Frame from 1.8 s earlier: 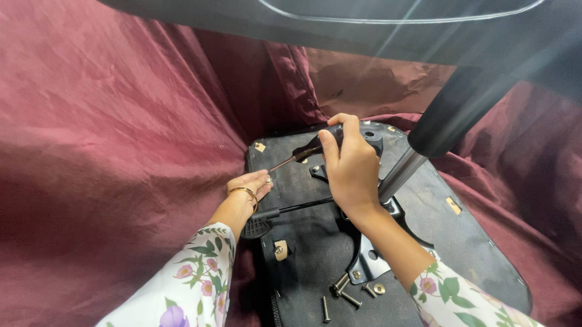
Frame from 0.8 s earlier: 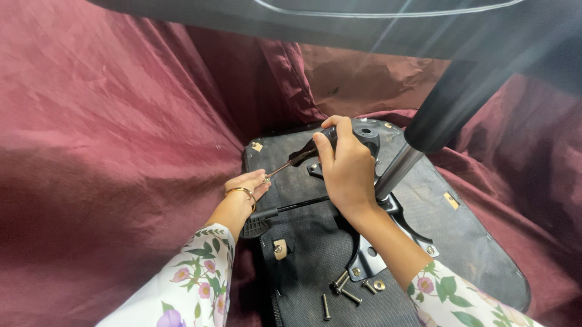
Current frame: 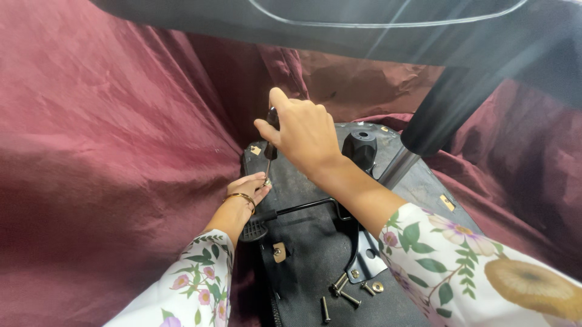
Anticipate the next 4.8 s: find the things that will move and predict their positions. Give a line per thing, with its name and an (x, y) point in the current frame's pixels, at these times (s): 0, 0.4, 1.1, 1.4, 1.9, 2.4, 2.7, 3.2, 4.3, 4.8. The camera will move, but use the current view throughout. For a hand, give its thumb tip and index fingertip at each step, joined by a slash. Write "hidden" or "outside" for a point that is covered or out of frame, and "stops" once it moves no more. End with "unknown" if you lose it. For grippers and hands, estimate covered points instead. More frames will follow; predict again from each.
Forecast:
black-handled screwdriver: (272, 145) (270, 146) (272, 146) (273, 148) (276, 147) (272, 143) (281, 144) (273, 147) (264, 142) (257, 145)
left hand: (262, 179)/(264, 175) (263, 180)/(265, 174) (257, 169)/(262, 171) (259, 169)/(262, 173) (260, 168)/(262, 172) (257, 173)/(261, 172) (260, 181)/(259, 173) (246, 169)/(242, 152) (266, 180)/(264, 176) (270, 151)/(247, 133)
right hand: (256, 122)/(277, 110) (267, 126)/(268, 100) (254, 124)/(268, 107) (277, 131)/(269, 96) (267, 125)/(292, 102) (265, 118)/(288, 106) (274, 122)/(306, 110) (258, 118)/(275, 113) (248, 128)/(264, 101) (250, 114)/(262, 92)

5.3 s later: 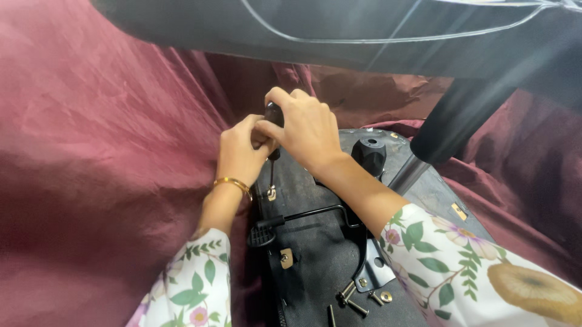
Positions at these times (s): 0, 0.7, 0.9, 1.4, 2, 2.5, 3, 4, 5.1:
left hand: (277, 138)/(267, 123) (281, 137)/(273, 119) (277, 138)/(271, 112) (276, 141)/(270, 116) (276, 138)/(267, 115) (282, 134)/(270, 111) (286, 131)/(272, 109) (283, 135)/(271, 106) (281, 131)/(266, 100)
right hand: (258, 123)/(273, 101) (262, 123)/(274, 99) (262, 118)/(269, 92) (261, 123)/(279, 100) (267, 120)/(272, 88) (271, 114)/(275, 92) (276, 115)/(281, 94) (269, 125)/(269, 102) (272, 121)/(273, 97)

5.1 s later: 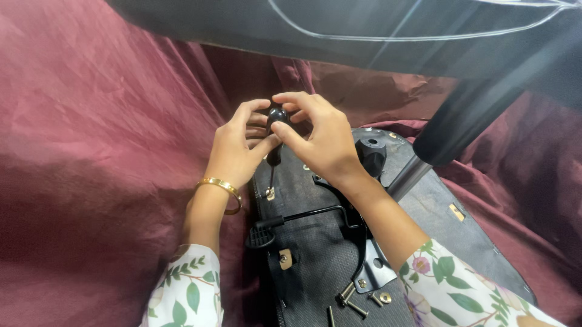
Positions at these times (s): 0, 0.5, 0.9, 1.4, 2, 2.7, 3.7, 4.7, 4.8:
black-handled screwdriver: (275, 150) (276, 152) (278, 154) (278, 155) (277, 156) (277, 157) stops
left hand: (283, 137)/(268, 104) (283, 138)/(272, 103) (289, 143)/(277, 112) (288, 148)/(279, 117) (286, 147)/(278, 116) (284, 146)/(275, 118) (286, 148)/(273, 115) (287, 153)/(280, 123) (285, 151)/(279, 123)
right hand: (275, 127)/(277, 101) (276, 129)/(286, 102) (273, 131)/(287, 112) (278, 134)/(284, 116) (278, 131)/(289, 121) (276, 138)/(281, 114) (272, 137)/(287, 121) stops

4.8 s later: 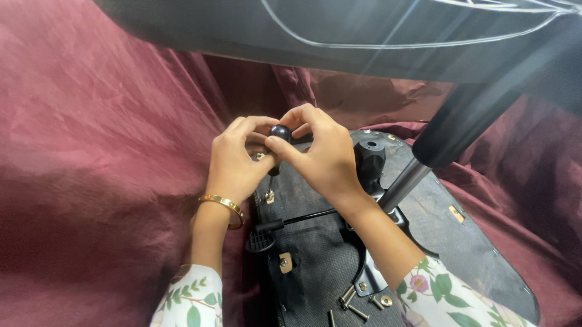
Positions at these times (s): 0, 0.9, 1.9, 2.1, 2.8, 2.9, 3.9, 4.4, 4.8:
right hand: (270, 139)/(284, 122) (277, 134)/(287, 119) (280, 138)/(279, 115) (276, 142)/(286, 125) (272, 143)/(287, 126) (277, 140)/(285, 122) (272, 143)/(289, 132) (272, 148)/(285, 132) (271, 154)/(272, 127)

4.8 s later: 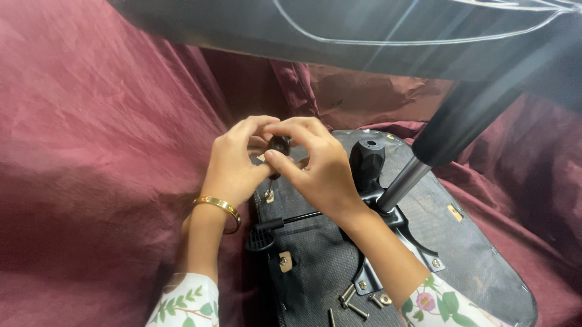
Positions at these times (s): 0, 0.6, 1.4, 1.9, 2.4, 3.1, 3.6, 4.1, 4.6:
left hand: (277, 157)/(276, 121) (284, 153)/(279, 118) (288, 154)/(283, 123) (286, 154)/(282, 122) (286, 155)/(278, 111) (289, 157)/(277, 115) (288, 161)/(280, 116) (285, 160)/(275, 111) (288, 164)/(280, 115)
right hand: (271, 154)/(272, 127) (285, 147)/(286, 122) (285, 144)/(292, 131) (287, 146)/(290, 125) (285, 148)/(288, 127) (281, 152)/(290, 130) (282, 153)/(286, 130) (277, 154)/(289, 133) (279, 155)/(292, 135)

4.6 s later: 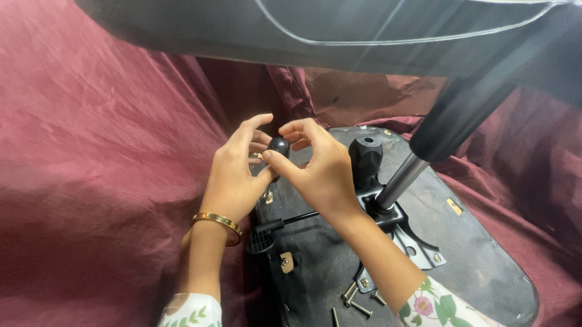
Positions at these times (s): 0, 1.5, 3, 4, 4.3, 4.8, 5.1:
black-handled screwdriver: (275, 165) (276, 162) (270, 162) (270, 154) stops
left hand: (280, 163)/(270, 114) (284, 164)/(279, 133) (273, 160)/(265, 126) (278, 151)/(269, 120) (268, 147)/(259, 107) (273, 155)/(266, 119) (274, 154)/(266, 120)
right hand: (269, 154)/(282, 133) (275, 149)/(285, 134) (260, 152)/(281, 138) (263, 140)/(280, 128) (270, 141)/(272, 119) (272, 143)/(278, 120) (267, 139)/(278, 123)

